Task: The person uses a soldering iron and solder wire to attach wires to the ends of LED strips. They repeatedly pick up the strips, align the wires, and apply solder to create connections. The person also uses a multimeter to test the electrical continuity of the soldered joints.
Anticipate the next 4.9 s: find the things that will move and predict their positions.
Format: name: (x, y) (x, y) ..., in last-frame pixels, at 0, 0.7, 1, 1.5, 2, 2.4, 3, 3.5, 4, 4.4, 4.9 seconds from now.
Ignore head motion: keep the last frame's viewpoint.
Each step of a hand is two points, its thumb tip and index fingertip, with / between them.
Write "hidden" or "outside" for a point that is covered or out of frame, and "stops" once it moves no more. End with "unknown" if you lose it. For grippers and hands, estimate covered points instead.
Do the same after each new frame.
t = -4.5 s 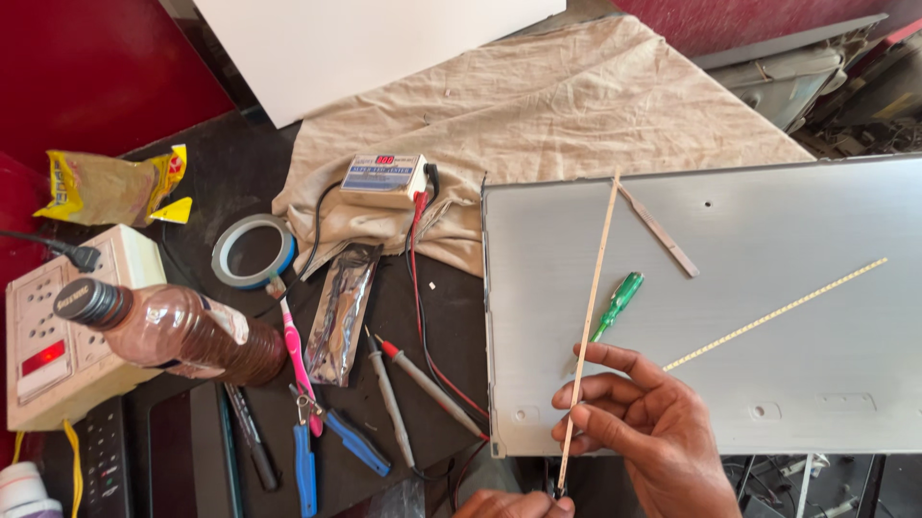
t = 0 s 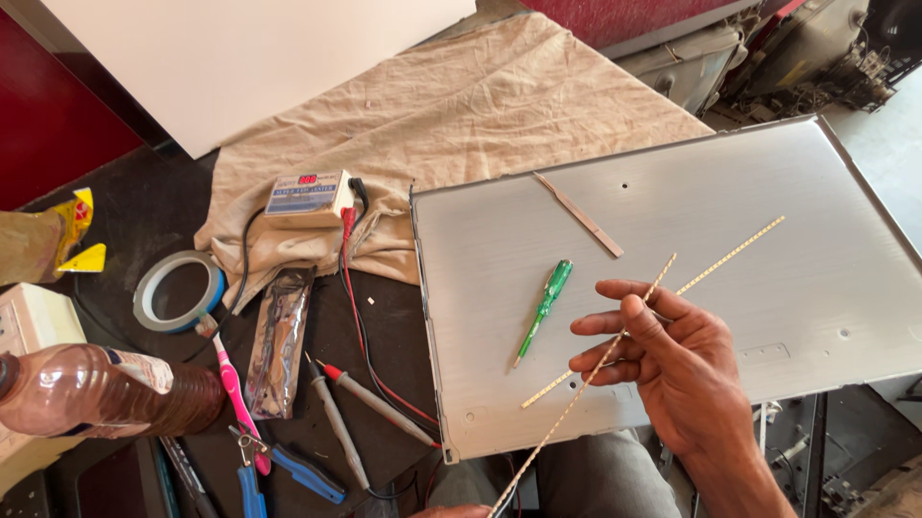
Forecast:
thin LED strip with attached wires: (585, 384) (564, 395) (548, 403) (540, 408) (538, 411) (546, 402) (561, 392) (566, 390) (584, 378) stops
left hand: outside/(487, 497) outside/(443, 512) outside outside/(406, 513) outside/(391, 515) outside/(402, 505) (453, 503)/(440, 470) (464, 493)/(445, 464) (456, 486)/(439, 464) (451, 485)/(435, 464) (443, 486)/(412, 443)
right hand: (639, 298)/(603, 289) (649, 291)/(592, 306) (643, 297)/(585, 316) (644, 309)/(587, 327) (648, 317)/(592, 333) (652, 313)/(600, 329) (669, 306)/(619, 319) (669, 304)/(623, 322) (699, 306)/(657, 320) (710, 310)/(670, 315) (710, 312)/(669, 315)

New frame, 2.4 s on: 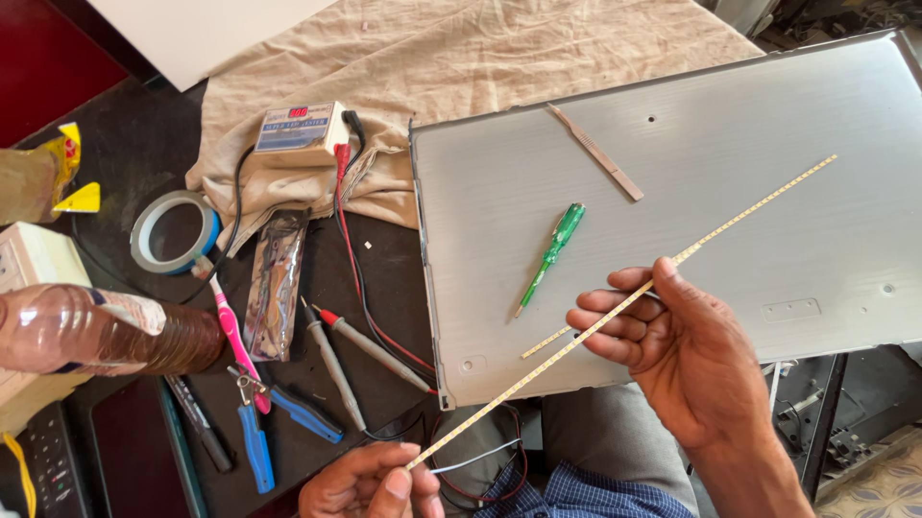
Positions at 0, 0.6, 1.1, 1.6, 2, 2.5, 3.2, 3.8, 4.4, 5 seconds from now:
thin LED strip with attached wires: (555, 358) (571, 348) (576, 347) (597, 335) (603, 331) (600, 335) (583, 336) (589, 341) (581, 340) (570, 336)
left hand: (402, 473)/(406, 453) (455, 455)/(442, 423) (465, 446)/(447, 417) (457, 439)/(440, 417) (452, 438)/(436, 417) (443, 439)/(412, 396) (459, 436)/(427, 443) (449, 436)/(430, 436) (445, 459)/(430, 436) (444, 449)/(430, 439)
right hand: (677, 267)/(617, 284) (696, 259)/(638, 273) (696, 259)/(642, 277) (728, 262)/(680, 276) (739, 267)/(694, 271) (738, 270)/(693, 272) (629, 309)/(621, 306) (643, 310)/(638, 311) (633, 310)/(628, 311) (614, 312)/(603, 308)

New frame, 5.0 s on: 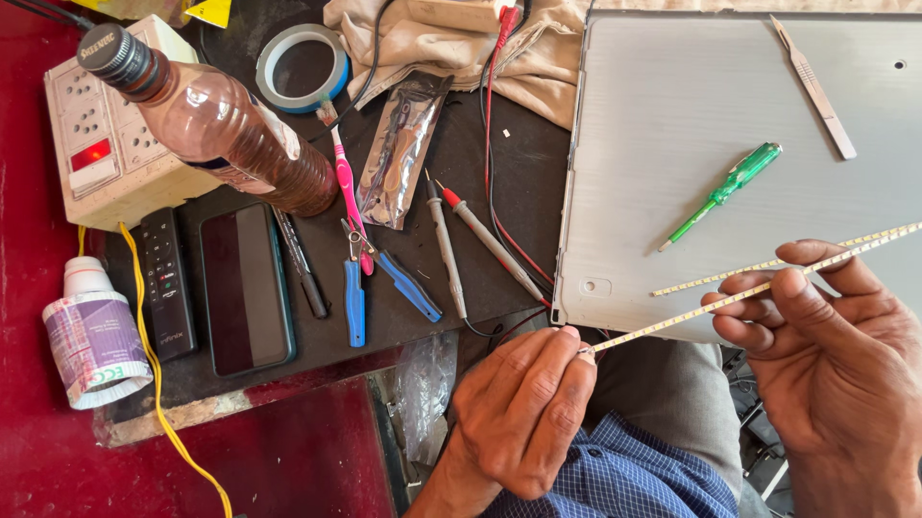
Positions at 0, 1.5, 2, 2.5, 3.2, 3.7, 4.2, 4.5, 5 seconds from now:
left hand: (593, 362)/(585, 348) (593, 354)/(586, 346) (596, 364)/(584, 346) (589, 355)/(583, 339) (591, 354)/(586, 340) (582, 338)/(580, 326) (593, 340)/(582, 328) unknown

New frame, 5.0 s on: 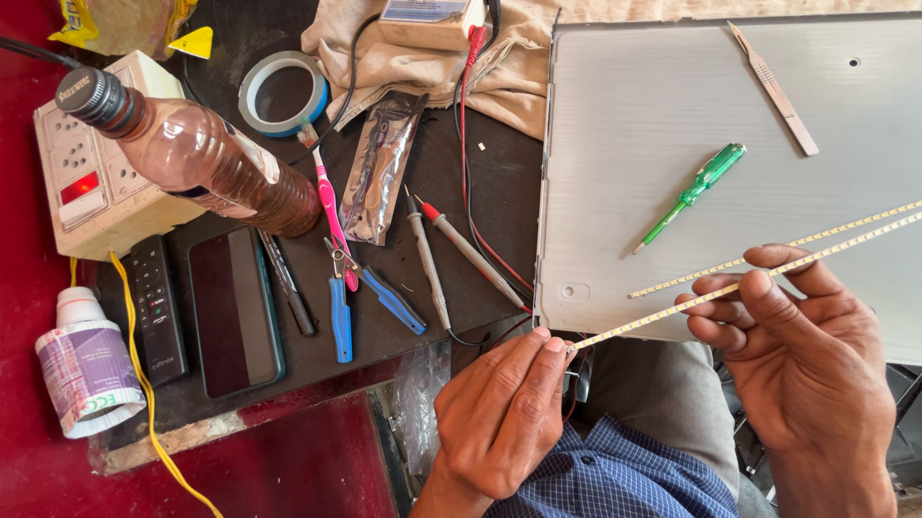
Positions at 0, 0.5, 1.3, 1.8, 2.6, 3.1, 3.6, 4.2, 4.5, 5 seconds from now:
thin LED strip with attached wires: (746, 283) (749, 280) (737, 281) (728, 289) (733, 295) (740, 293) (759, 264) (673, 160) (662, 161) (651, 169)
left hand: (569, 349)/(556, 335) (562, 346)/(550, 335) (554, 351)/(542, 344) (535, 353)/(523, 349) (535, 358)/(527, 354) (534, 358)/(526, 354) (561, 356)/(554, 348) (566, 319)/(571, 283) (568, 324)/(572, 283) (570, 322)/(573, 298)
right hand: (770, 274)/(752, 256) (766, 276)/(750, 257) (759, 276)/(732, 257) (764, 281)/(727, 265) (771, 282)/(732, 267) (775, 283)/(735, 267) (777, 266)/(753, 238) (682, 212)/(702, 152) (637, 243)/(653, 183) (624, 251)/(620, 227)

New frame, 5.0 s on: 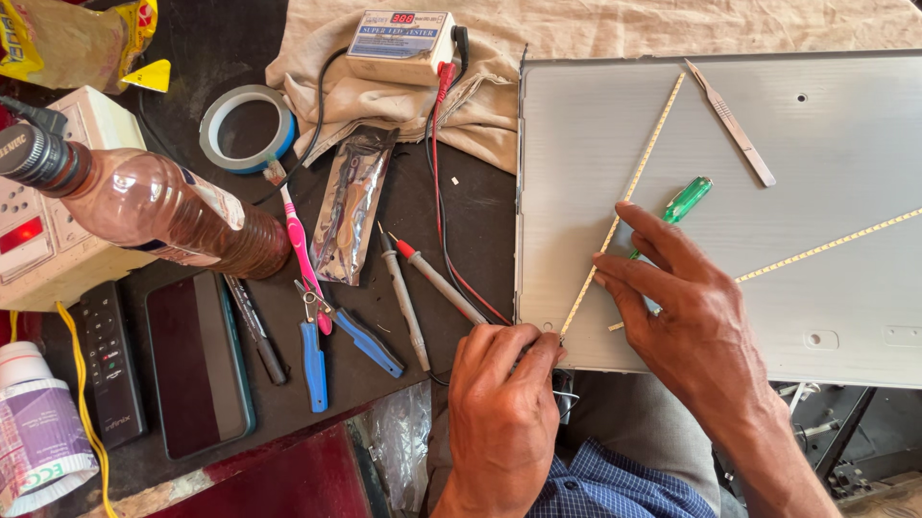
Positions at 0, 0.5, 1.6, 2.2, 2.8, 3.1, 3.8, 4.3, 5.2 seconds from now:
grey test probe with red tip: (444, 286) (444, 286) (444, 286) (467, 294) (754, 380) (723, 407) (625, 432) (584, 445) (468, 380)
grey test probe with black tip: (406, 305) (406, 305) (406, 305) (420, 292) (409, 313) (406, 331) (564, 431) (607, 440) (754, 427)
left hand: (552, 359)/(554, 335) (555, 377)/(556, 336) (410, 396)/(416, 340) (410, 376)/(425, 324) (404, 354)/(418, 312) (405, 339)/(400, 320) (573, 493)/(551, 474) (568, 503)/(597, 466) (516, 365)/(520, 339)
right hand: (602, 283)/(596, 259) (589, 289)/(601, 259) (499, 357)/(491, 325) (498, 366)/(469, 317) (692, 409)/(717, 384) (731, 416)/(741, 377) (629, 469)/(621, 440) (604, 489)/(608, 458) (691, 382)/(687, 358)

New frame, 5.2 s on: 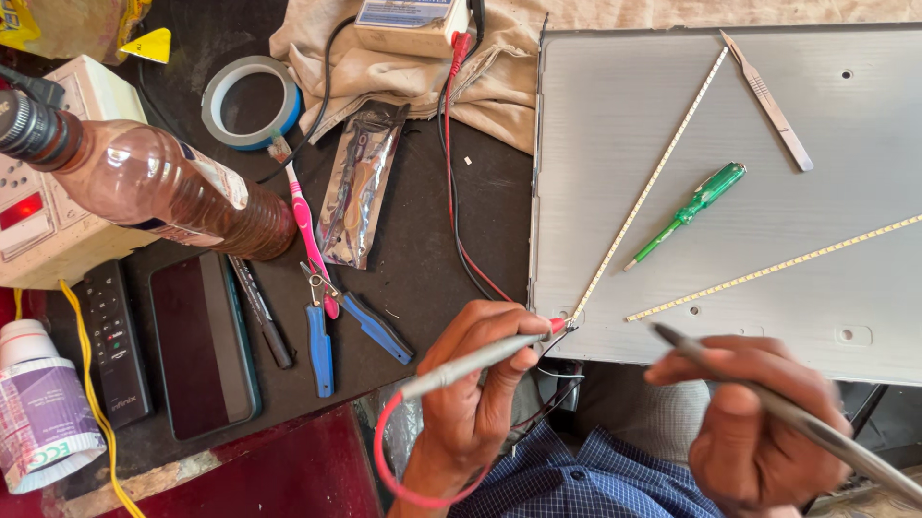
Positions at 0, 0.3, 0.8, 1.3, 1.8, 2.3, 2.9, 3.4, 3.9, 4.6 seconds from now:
grey test probe with red tip: (483, 358) (496, 347) (507, 345) (507, 348) (507, 349) (508, 350) (509, 350) (507, 353) (500, 349) (559, 370)
grey test probe with black tip: (792, 417) (729, 387) (705, 378) (696, 381) (693, 379) (695, 378) (697, 379) (694, 384) (740, 397) (787, 392)
left hand: (536, 345)/(540, 317) (543, 340)/(549, 321) (552, 339)/(556, 318) (554, 340)/(555, 320) (555, 340)/(556, 321) (554, 341)/(555, 321) (555, 340)/(556, 321) (550, 340)/(551, 325) (545, 336)/(544, 318) (612, 360)/(609, 335)
right hand: (724, 368)/(720, 342) (672, 348)/(658, 332) (645, 341)/(635, 325) (636, 344)/(626, 326) (634, 343)/(625, 327) (635, 341)/(623, 326) (638, 341)/(626, 326) (638, 349)/(625, 335) (680, 354)/(663, 338) (731, 346)/(712, 334)

